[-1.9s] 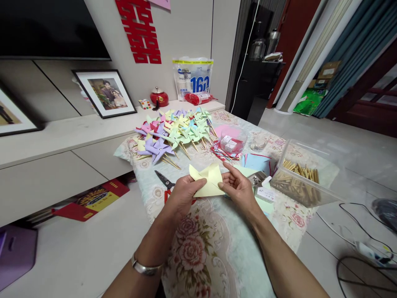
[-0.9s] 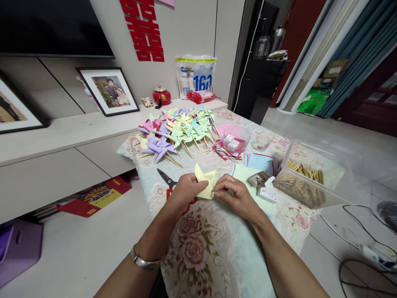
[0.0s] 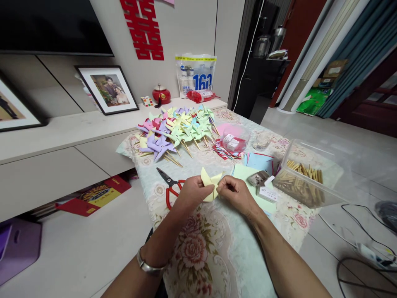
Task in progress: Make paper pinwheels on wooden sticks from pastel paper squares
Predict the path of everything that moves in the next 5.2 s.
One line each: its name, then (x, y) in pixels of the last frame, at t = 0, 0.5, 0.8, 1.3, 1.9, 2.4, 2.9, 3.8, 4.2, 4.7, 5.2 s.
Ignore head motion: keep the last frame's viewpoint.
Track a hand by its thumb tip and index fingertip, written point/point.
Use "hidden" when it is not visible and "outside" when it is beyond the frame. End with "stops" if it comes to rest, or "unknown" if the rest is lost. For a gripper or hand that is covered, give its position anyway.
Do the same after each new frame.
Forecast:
yellow paper pinwheel: (211, 184) (211, 184) (212, 184) (207, 186) (211, 196) (213, 192) (217, 190) (213, 185) (207, 184) (203, 182) (205, 184)
left hand: (217, 188)/(217, 185) (217, 188)/(217, 185) (217, 188)/(218, 186) (213, 191)/(214, 189) (210, 200)/(213, 201) (209, 199)/(211, 200) (215, 180)/(213, 186) (218, 185)/(217, 181) (210, 182)/(210, 181) (207, 180)/(204, 183) (212, 184)/(211, 179)
right hand: (219, 189)/(220, 193) (219, 189)/(220, 192) (219, 189)/(220, 192) (228, 176)/(226, 171) (215, 197)/(212, 171) (216, 198)/(211, 171) (219, 190)/(219, 163) (218, 187)/(218, 167) (218, 187)/(218, 166) (216, 190)/(211, 187) (215, 190)/(215, 191)

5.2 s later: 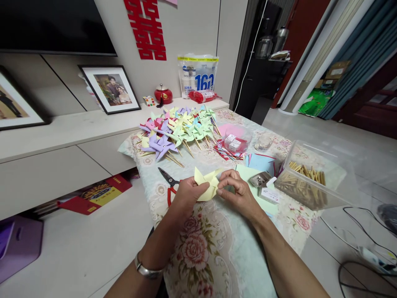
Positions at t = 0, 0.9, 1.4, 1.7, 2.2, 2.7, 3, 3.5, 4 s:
yellow paper pinwheel: (207, 185) (210, 187) (212, 186) (213, 186) (210, 184) (211, 185) (211, 185) (212, 184) (220, 168)
left hand: (214, 185)/(212, 180) (218, 189)/(217, 186) (214, 188)/(214, 188) (215, 189)/(214, 190) (217, 185)/(215, 184) (218, 186)/(217, 184) (218, 186)/(217, 184) (219, 185)/(218, 184) (224, 167)/(223, 166)
right hand: (217, 191)/(217, 191) (220, 190)/(220, 193) (221, 189)/(220, 193) (220, 190)/(220, 194) (220, 188)/(220, 191) (222, 188)/(221, 192) (222, 187)/(221, 191) (222, 186)/(222, 190) (238, 173)/(237, 171)

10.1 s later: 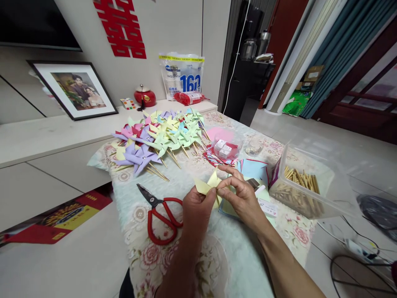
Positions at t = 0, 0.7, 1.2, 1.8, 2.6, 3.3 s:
right hand: (218, 188)/(218, 192) (219, 186)/(220, 193) (219, 187)/(220, 193) (217, 188)/(224, 162) (216, 189)/(220, 168) (218, 187)/(219, 171)

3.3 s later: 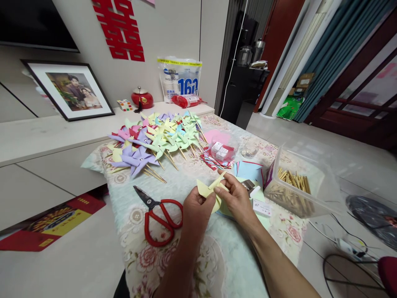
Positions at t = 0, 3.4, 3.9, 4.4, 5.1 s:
yellow paper pinwheel: (212, 190) (196, 197) (195, 200) (208, 191) (228, 178)
thin wooden stick: hidden hidden hidden (241, 104) (194, 187)
left hand: (218, 191)/(213, 185) (293, 186)/(297, 183) (310, 186)/(312, 182) (236, 142)/(238, 128) (198, 193)/(197, 189)
right hand: (215, 188)/(216, 172) (199, 191)/(193, 189) (195, 189)/(189, 188) (214, 180)/(208, 179) (230, 180)/(230, 178)

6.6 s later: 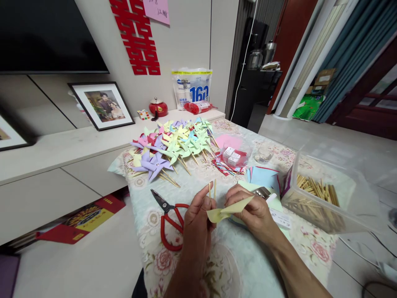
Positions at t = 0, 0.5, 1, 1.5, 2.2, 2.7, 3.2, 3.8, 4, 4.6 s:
yellow paper pinwheel: (228, 210) (232, 210) (236, 215) (238, 217) (237, 216) (237, 214) (234, 216) (240, 222) (241, 222) (225, 207)
thin wooden stick: (210, 193) (214, 197) (225, 200) (230, 200) (230, 200) (230, 201) (228, 204) (231, 208) (232, 208) hidden
left hand: (213, 197)/(211, 185) (215, 199)/(216, 189) (222, 208)/(226, 196) (227, 211)/(232, 199) (225, 213)/(231, 198) (217, 214)/(230, 198) (212, 218)/(226, 204) (215, 223)/(230, 209) (217, 224)/(232, 209) (221, 218)/(223, 217)
right hand: (232, 207)/(226, 210) (235, 204)/(228, 208) (239, 206)/(234, 206) (238, 205)/(234, 204) (237, 204)/(233, 205) (238, 203)/(233, 207) (238, 207)/(229, 204) (242, 212)/(235, 207) (243, 212)/(236, 208) (231, 203)/(232, 205)

